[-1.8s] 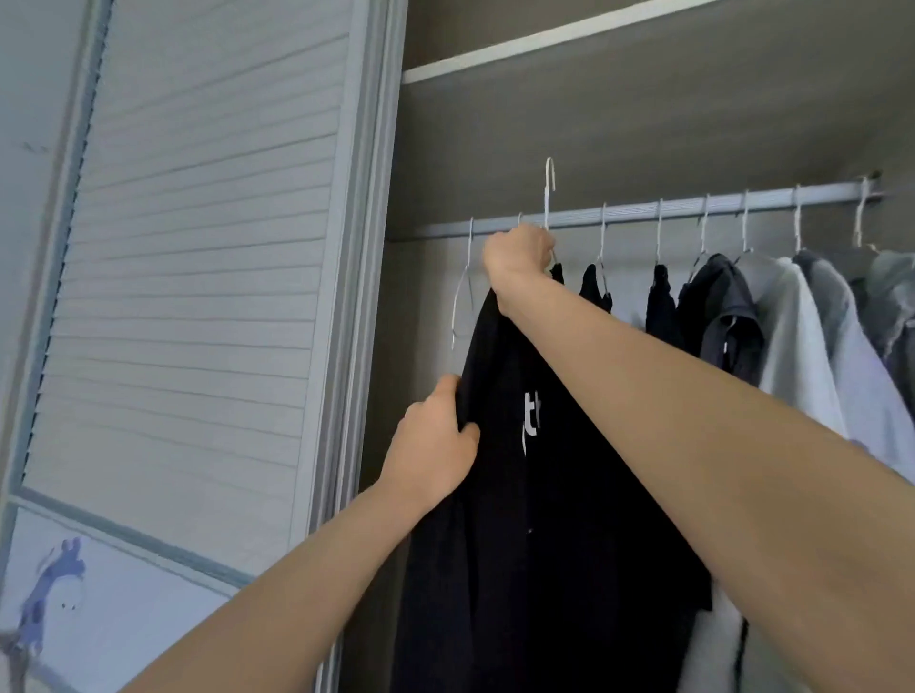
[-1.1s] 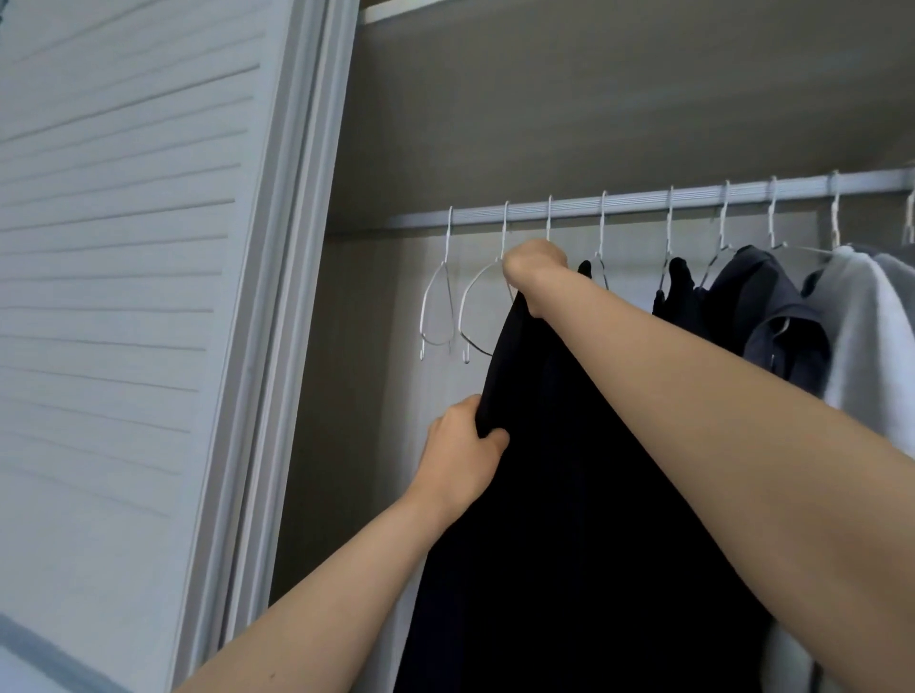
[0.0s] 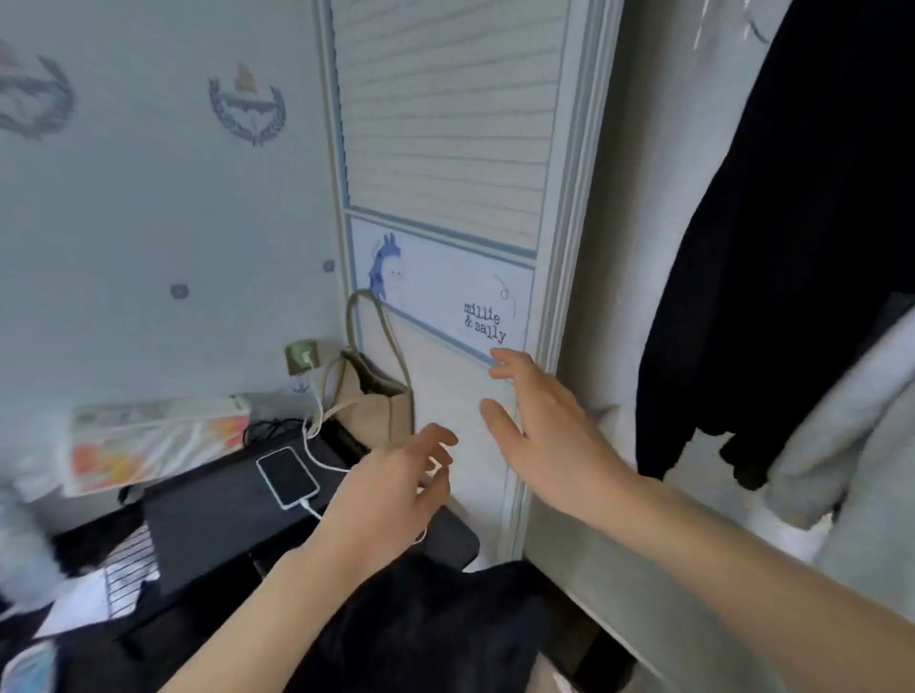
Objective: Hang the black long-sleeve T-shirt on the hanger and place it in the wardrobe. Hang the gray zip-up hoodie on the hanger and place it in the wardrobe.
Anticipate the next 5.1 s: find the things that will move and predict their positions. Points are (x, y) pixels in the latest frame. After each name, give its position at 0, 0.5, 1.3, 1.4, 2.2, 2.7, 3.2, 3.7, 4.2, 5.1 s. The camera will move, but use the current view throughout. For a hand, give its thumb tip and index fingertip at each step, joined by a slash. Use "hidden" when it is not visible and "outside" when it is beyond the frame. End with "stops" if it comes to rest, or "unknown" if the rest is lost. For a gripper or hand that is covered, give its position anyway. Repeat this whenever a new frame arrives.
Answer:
left hand: (444, 469)/(459, 444) outside unknown
right hand: (485, 391)/(491, 337) outside unknown

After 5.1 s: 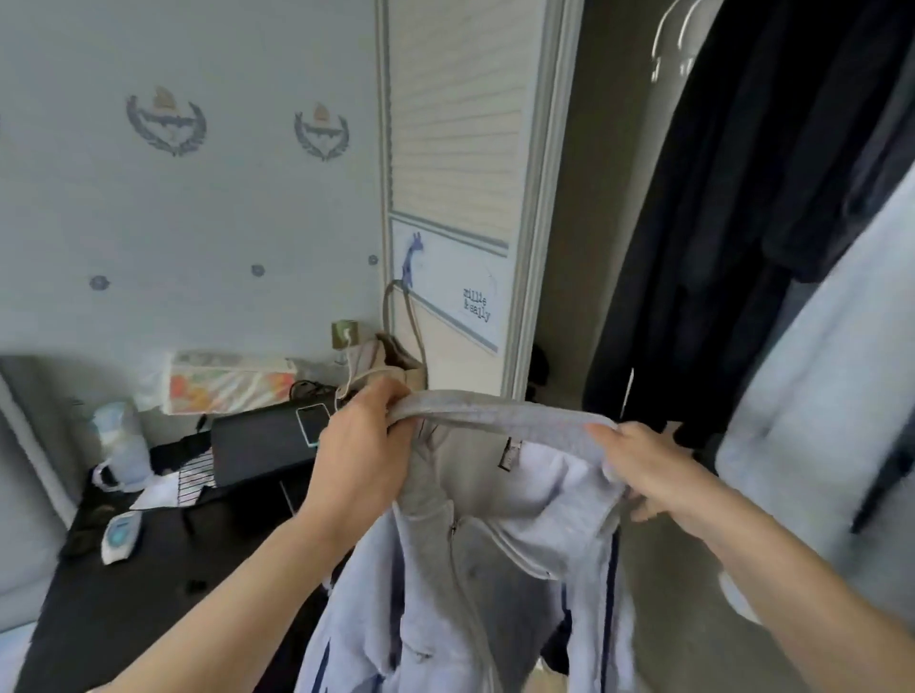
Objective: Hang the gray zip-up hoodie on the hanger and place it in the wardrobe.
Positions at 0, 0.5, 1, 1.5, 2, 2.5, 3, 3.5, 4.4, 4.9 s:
gray zip-up hoodie with dark stripes: (479, 572) (523, 446) (597, 414) (636, 348) (591, 272) (577, 233) (571, 221) (574, 221) (569, 229) (542, 285)
white wire hanger: (689, 29) (689, 29) (689, 29) (689, 29) (689, 29) (689, 29) (689, 29) (655, 8) outside outside
left hand: (403, 408)/(413, 406) (498, 377)/(487, 372) (601, 315)/(607, 331) (600, 273)/(604, 292) (613, 166)/(607, 186) (595, 129)/(586, 157) (585, 129)/(581, 152) (590, 135)/(586, 158) (582, 140)/(575, 164) (571, 169)/(558, 192)
right hand: (594, 422)/(603, 462) (636, 315)/(648, 337) (759, 268)/(759, 307) (763, 229)/(771, 266) (685, 220)/(698, 233) outside (682, 21)/outside outside/(669, 14) outside outside

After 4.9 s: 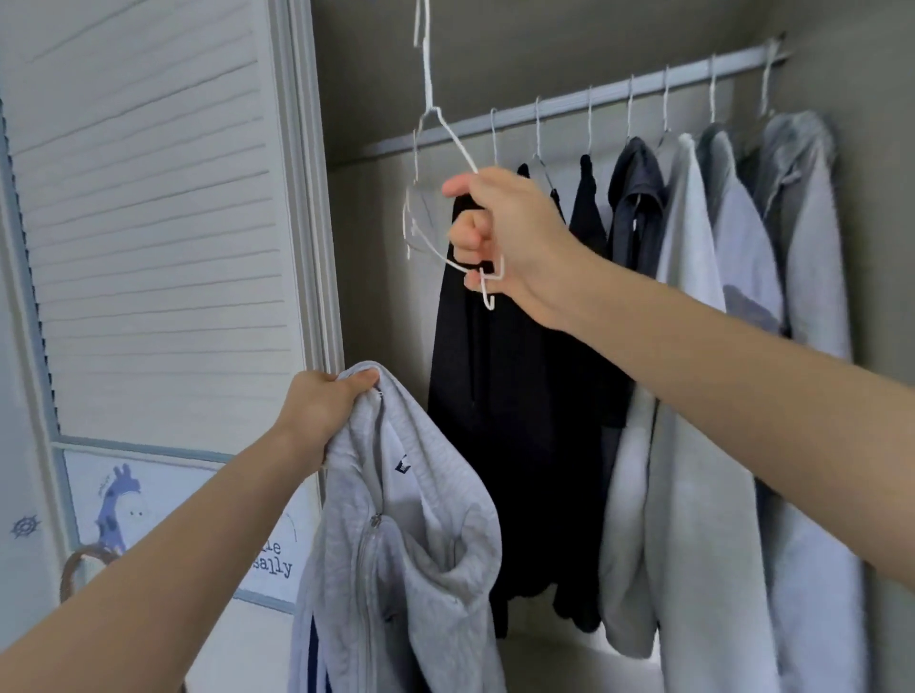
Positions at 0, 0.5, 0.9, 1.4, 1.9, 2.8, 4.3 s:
gray zip-up hoodie with dark stripes: (400, 550) (427, 631) (470, 670) (592, 649) (527, 658) outside (477, 634)
white wire hanger: hidden (625, 409) (659, 516) outside hidden (795, 560) (595, 314)
left hand: (376, 369)/(366, 397) (399, 435)/(382, 469) (480, 426)/(445, 463) (545, 301)/(520, 368) (515, 309)/(497, 321) (517, 416)/(498, 451) (317, 339)/(277, 401)
right hand: (472, 195)/(445, 193) (847, 416)/(782, 442) (835, 498)/(803, 549) (867, 450)/(824, 517) (729, 594)/(698, 529) (615, 429)/(602, 410) (628, 348)/(676, 381)

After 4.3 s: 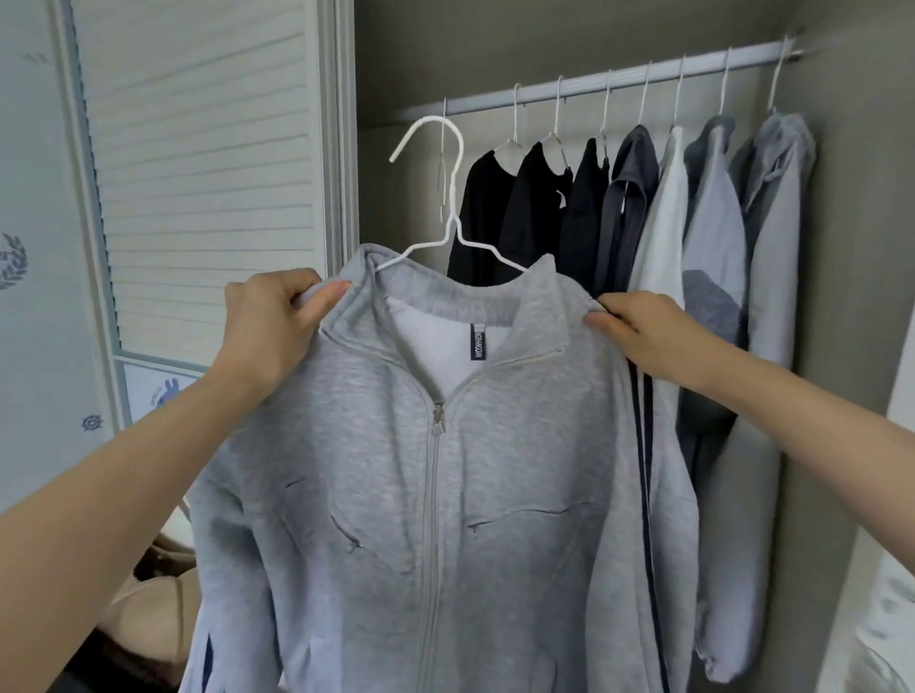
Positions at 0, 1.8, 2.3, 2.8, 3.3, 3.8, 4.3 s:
gray zip-up hoodie with dark stripes: (436, 500) (394, 362) (424, 331) (446, 308) (461, 275) (452, 292) (432, 329)
white wire hanger: (452, 250) (403, 126) (443, 118) (473, 113) (475, 106) (463, 143) (463, 147)
left hand: (338, 277)/(306, 322) (338, 254)/(382, 274) unknown
right hand: (585, 311)/(620, 340) (404, 187)/(405, 196) unknown

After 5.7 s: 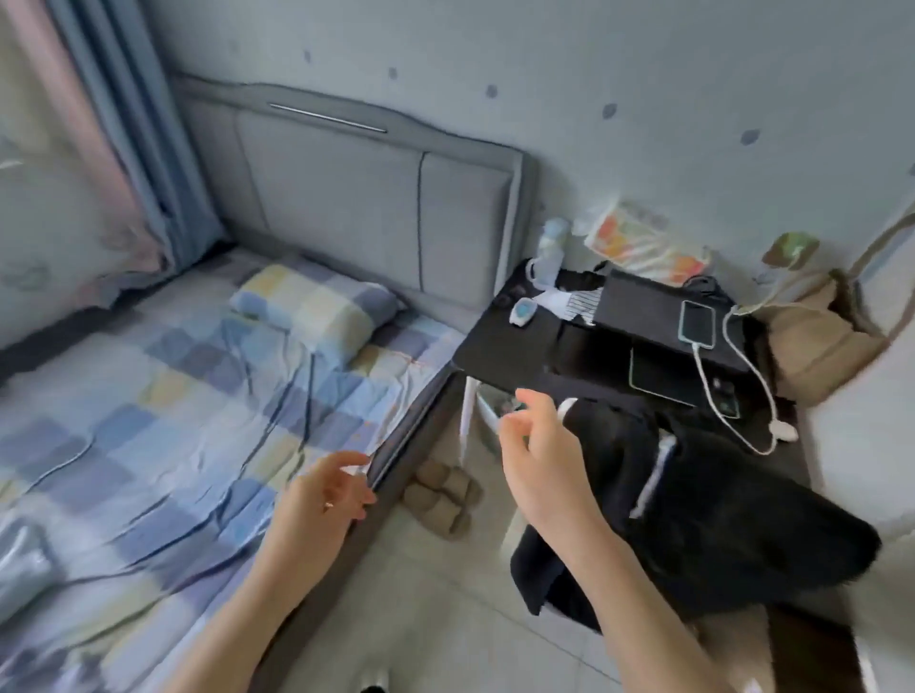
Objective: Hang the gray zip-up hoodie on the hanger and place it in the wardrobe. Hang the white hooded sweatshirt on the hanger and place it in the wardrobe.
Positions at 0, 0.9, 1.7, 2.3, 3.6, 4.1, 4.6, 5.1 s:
white hooded sweatshirt with blue letters: (21, 564) (21, 564) (21, 564) outside outside outside outside outside
left hand: (353, 489)/(371, 475) outside outside outside outside outside outside (215, 516)/(226, 545)
right hand: (513, 413)/(511, 398) outside outside outside outside outside outside outside

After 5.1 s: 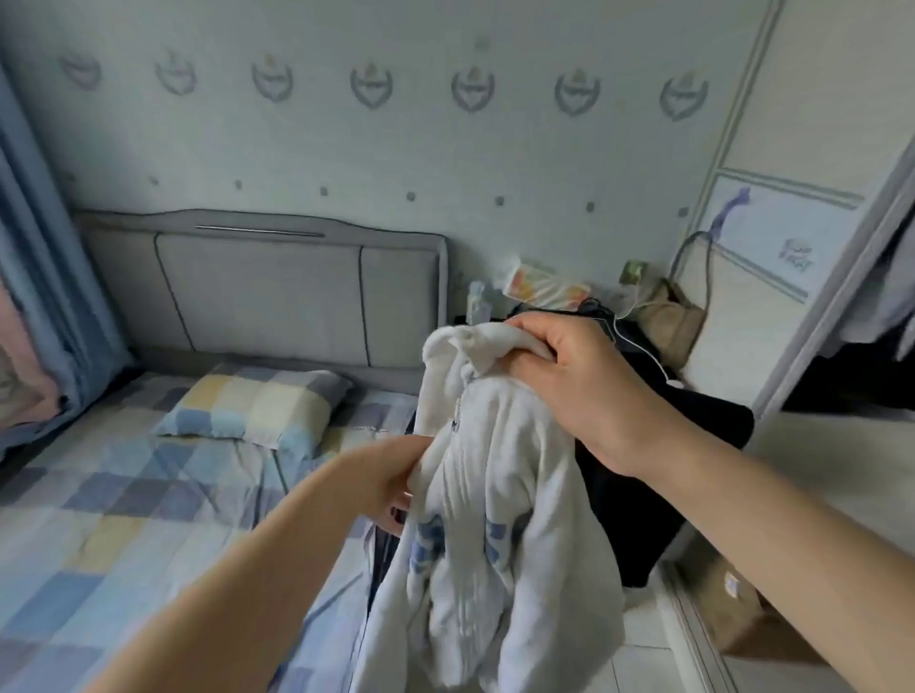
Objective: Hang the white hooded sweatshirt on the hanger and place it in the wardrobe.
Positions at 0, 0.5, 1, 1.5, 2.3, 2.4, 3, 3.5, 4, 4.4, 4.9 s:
white hooded sweatshirt with blue letters: (493, 529) outside outside (888, 332) (873, 254) (893, 249) outside outside outside outside outside
left hand: (451, 456)/(453, 483) (749, 326)/(769, 325) (782, 389)/(763, 400) outside (873, 168)/(852, 191) (879, 194)/(842, 209) outside/(891, 151) outside outside outside outside
right hand: (506, 355)/(487, 362) outside outside outside outside outside outside outside outside outside outside

